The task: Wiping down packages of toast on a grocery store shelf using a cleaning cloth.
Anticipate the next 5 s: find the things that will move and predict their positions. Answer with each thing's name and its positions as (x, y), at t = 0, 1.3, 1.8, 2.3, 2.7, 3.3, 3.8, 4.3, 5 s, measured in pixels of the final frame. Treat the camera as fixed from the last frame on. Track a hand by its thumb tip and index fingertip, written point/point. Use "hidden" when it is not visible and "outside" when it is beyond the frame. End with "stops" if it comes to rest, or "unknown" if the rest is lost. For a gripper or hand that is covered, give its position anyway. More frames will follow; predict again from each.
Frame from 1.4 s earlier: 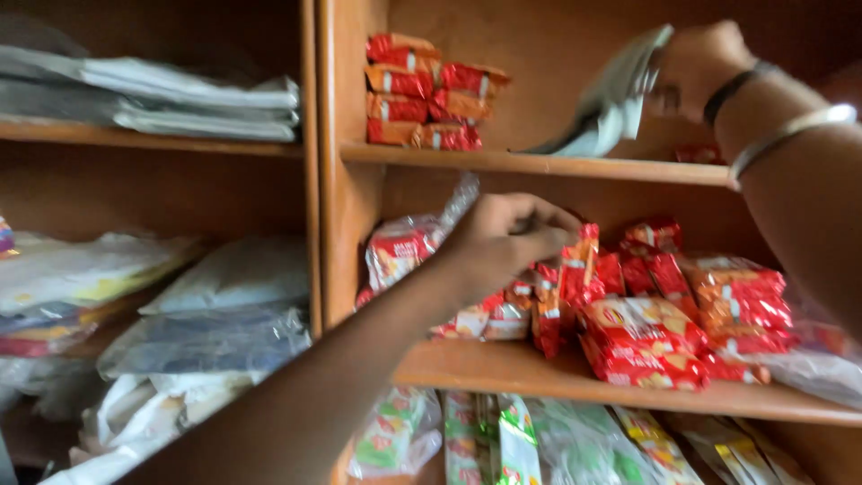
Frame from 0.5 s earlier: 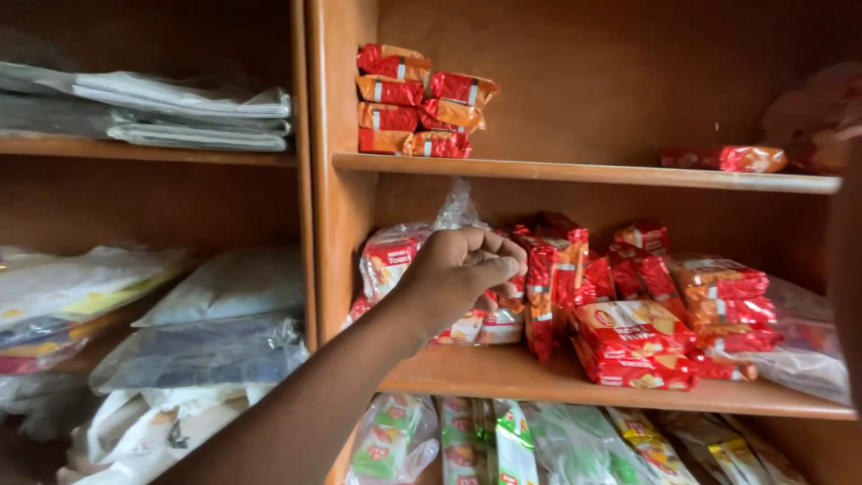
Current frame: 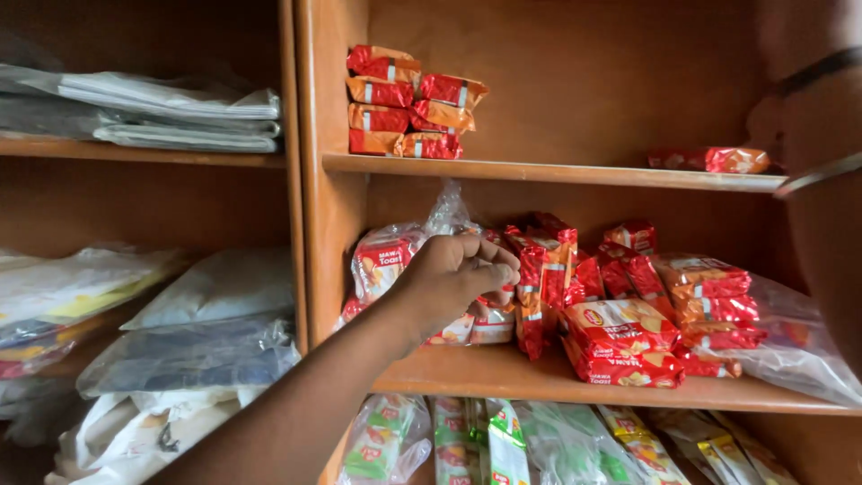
grey-green cleaning cloth: hidden (625, 115) (519, 26) outside outside (836, 111) (635, 120) (546, 253) (550, 405)
left hand: (513, 276)/(515, 277) (528, 302)/(526, 307) (527, 319)/(526, 320) (534, 328)/(531, 332) (513, 333)/(513, 337) (527, 344)/(520, 351) (492, 361)/(489, 353) (464, 394)/(453, 380) (516, 376)/(513, 383)
right hand: (687, 102)/(707, 112) (647, 64)/(633, 50) (578, 77)/(561, 78) (745, 24)/(730, 41) (808, 52)/(755, 74) (823, 131)/(797, 118) (654, 242)/(642, 246) (561, 347)/(549, 334) (648, 404)/(626, 389)

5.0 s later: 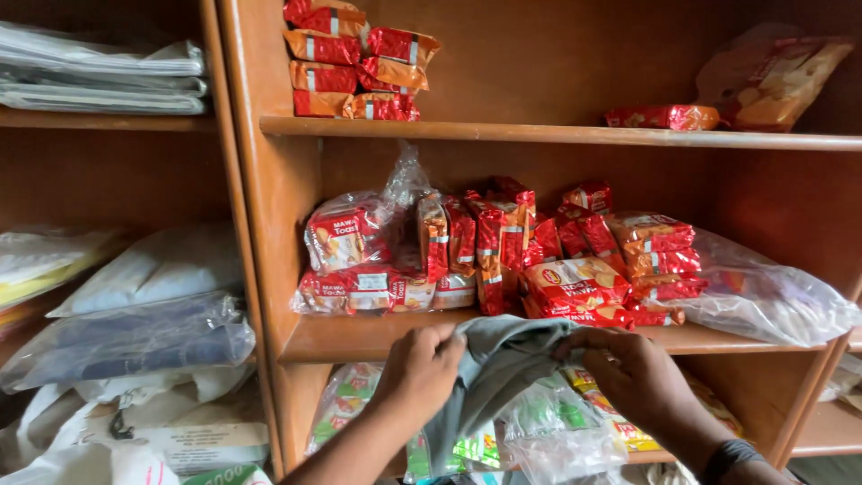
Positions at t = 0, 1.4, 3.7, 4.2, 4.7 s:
grey-green cleaning cloth: (496, 366) (630, 387) (500, 424) (514, 429) (468, 437)
red and orange Mawa Toast packet: (575, 283) (598, 286) hidden outside (432, 360)
left hand: (462, 342)/(460, 349) (596, 329)/(565, 266) unknown
right hand: (584, 358)/(565, 346) (668, 359)/(640, 344) (519, 447)/(520, 392) (525, 452)/(521, 402) (487, 466)/(496, 411)

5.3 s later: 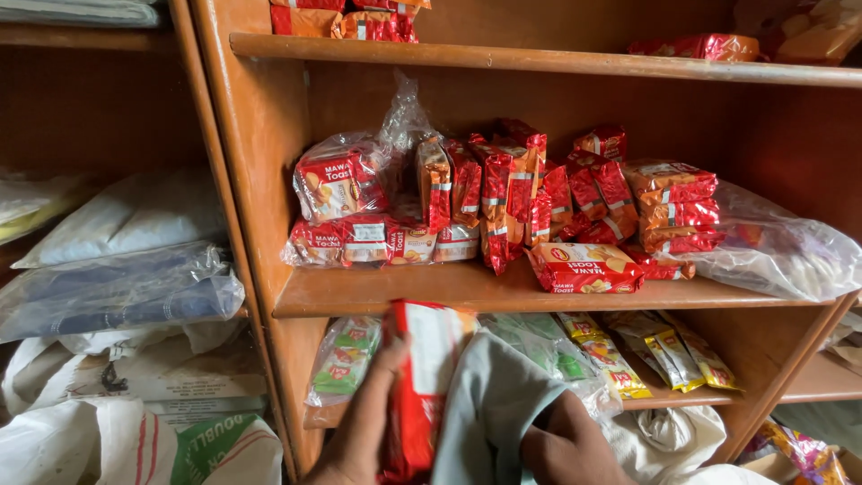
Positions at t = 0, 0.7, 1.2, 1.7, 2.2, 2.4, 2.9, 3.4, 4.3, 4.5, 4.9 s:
grey-green cleaning cloth: (492, 407) (517, 408) (492, 401) (500, 382) (522, 379) (534, 357) (552, 339) (541, 347) (629, 324) (654, 289) (669, 280)
red and orange Mawa Toast packet: (424, 384) (463, 364) (424, 355) (454, 266) (435, 279) (462, 303) (456, 267) (477, 244) (519, 280) (545, 338) (533, 327)
left hand: (394, 342)/(429, 337) (425, 369)/(457, 366) (422, 353)/(459, 360) (450, 282)/(496, 299) (475, 277)/(452, 262) (503, 295)/(488, 273) (433, 205)/(443, 202) (444, 226)/(445, 219) (555, 266)/(504, 239) (557, 261)/(561, 233) (530, 232)/(571, 215)
right hand: (523, 430)/(524, 397) (533, 430)/(523, 401) (539, 461)/(535, 429) (553, 415)/(559, 365) (542, 407)/(545, 340) (535, 378)/(536, 306) (546, 297)/(536, 268) (543, 299)/(528, 278) (593, 273)/(578, 248) (593, 267)/(583, 242) (596, 250)/(583, 224)

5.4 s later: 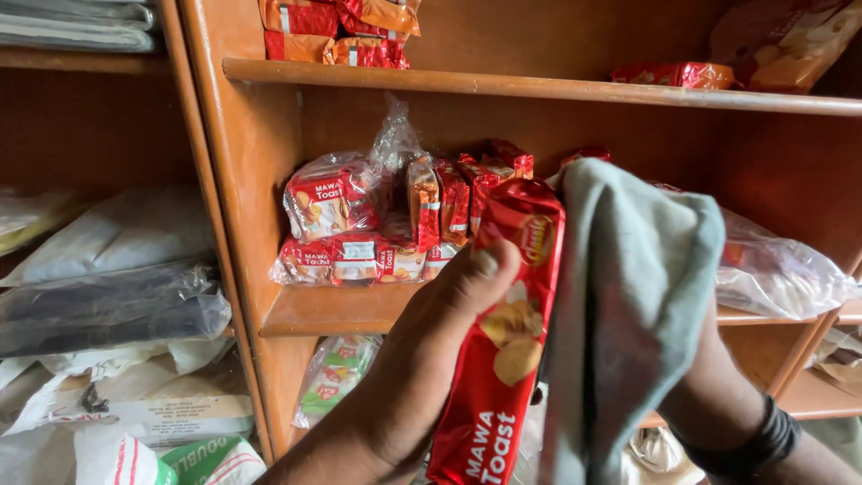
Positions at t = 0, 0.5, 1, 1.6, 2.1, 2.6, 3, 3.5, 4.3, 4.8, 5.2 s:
grey-green cleaning cloth: (626, 296) (618, 301) (575, 310) (581, 310) (527, 338) (598, 294) (484, 356) (536, 317) (544, 346) (558, 321) (461, 340)
red and orange Mawa Toast packet: (501, 337) (495, 342) (448, 268) (461, 253) (491, 192) (485, 313) (351, 224) (430, 255) (431, 251) (404, 232) (387, 221)
left hand: (496, 244)/(552, 245) (516, 254)/(545, 270) (396, 200)/(439, 209) (395, 216)/(456, 231) (464, 223)/(494, 238) (480, 228)/(540, 219) (303, 168)/(407, 196) (439, 194)/(471, 189) (417, 202)/(456, 204) (453, 273)/(501, 291) (402, 227)/(465, 262)
right hand: (635, 227)/(594, 212) (555, 272)/(560, 228) (549, 301)/(547, 286) (568, 262)/(561, 258) (527, 279)/(523, 247) (575, 249)/(591, 203) (473, 374)/(460, 311) (511, 310)/(487, 243) (552, 292)/(536, 278) (527, 300)/(502, 258) (474, 382)/(449, 310)

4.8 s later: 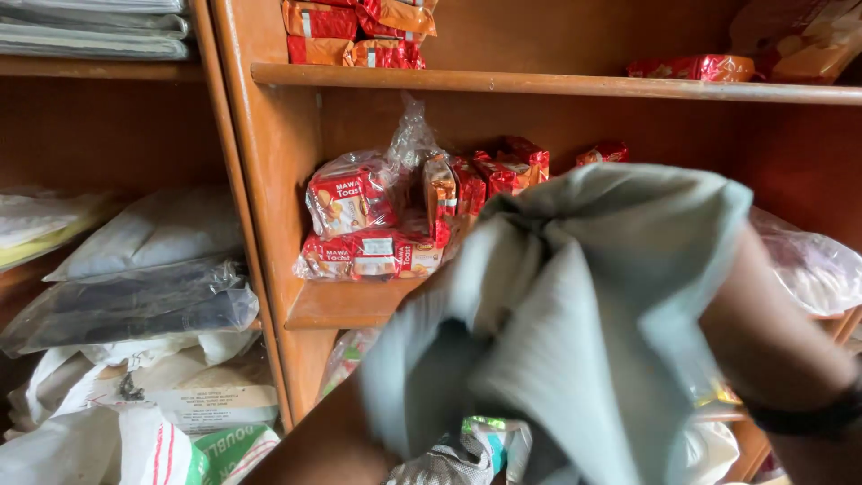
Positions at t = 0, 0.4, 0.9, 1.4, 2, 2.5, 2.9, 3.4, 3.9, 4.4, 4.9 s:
grey-green cleaning cloth: (566, 310) (471, 329) (523, 304) (566, 298) (543, 320) (516, 303) (537, 285) (541, 299) (499, 293) (536, 290) (576, 275)
red and orange Mawa Toast packet: (414, 226) (398, 215) (434, 264) (464, 278) (399, 246) (424, 249) (438, 291) (444, 298) (406, 285) (427, 276) (469, 275)
left hand: (462, 265)/(510, 283) (412, 221)/(473, 254) (458, 213)/(499, 240) (431, 233)/(473, 238) (363, 184)/(409, 210) (377, 211)/(423, 228) (409, 250)/(448, 267) (437, 234)/(486, 251) (404, 213)/(484, 226) (399, 204)/(474, 213) (441, 227)/(480, 231)
right hand: (535, 289)/(510, 249) (483, 370)/(458, 300) (529, 285)/(500, 251) (547, 276)/(515, 257) (508, 311)/(513, 309) (504, 298)/(486, 277) (530, 312)/(529, 300) (536, 303)/(530, 261) (505, 352)/(485, 273) (492, 288)/(480, 250) (539, 280)/(538, 254)

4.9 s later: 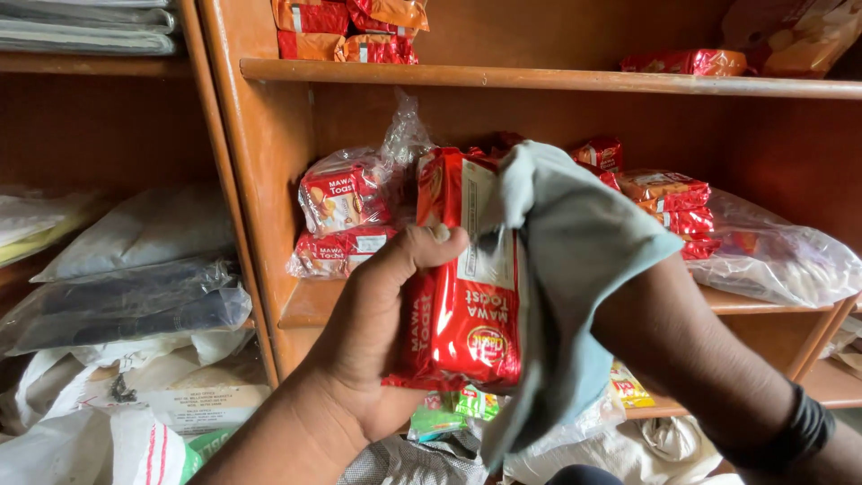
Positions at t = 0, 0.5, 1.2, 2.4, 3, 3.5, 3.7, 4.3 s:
grey-green cleaning cloth: (572, 269) (526, 317) (580, 291) (612, 290) (615, 253) (594, 267) (618, 253) (598, 256)
red and orange Mawa Toast packet: (465, 269) (390, 217) (469, 259) (462, 263) (512, 357) (518, 286) (514, 318) (455, 315)
left hand: (436, 221)/(475, 225) (351, 179)/(400, 175) (458, 275)/(469, 211) (429, 227)/(469, 263) (526, 313)/(526, 254) (523, 356)/(505, 209) (515, 345)/(490, 217) (475, 290)/(490, 238)
right hand: (536, 274)/(534, 248) (493, 311)/(489, 292) (565, 268)/(565, 241) (611, 313)/(608, 276) (569, 255)/(558, 232) (560, 255)/(550, 205) (587, 269)/(587, 205) (561, 261)/(555, 209)

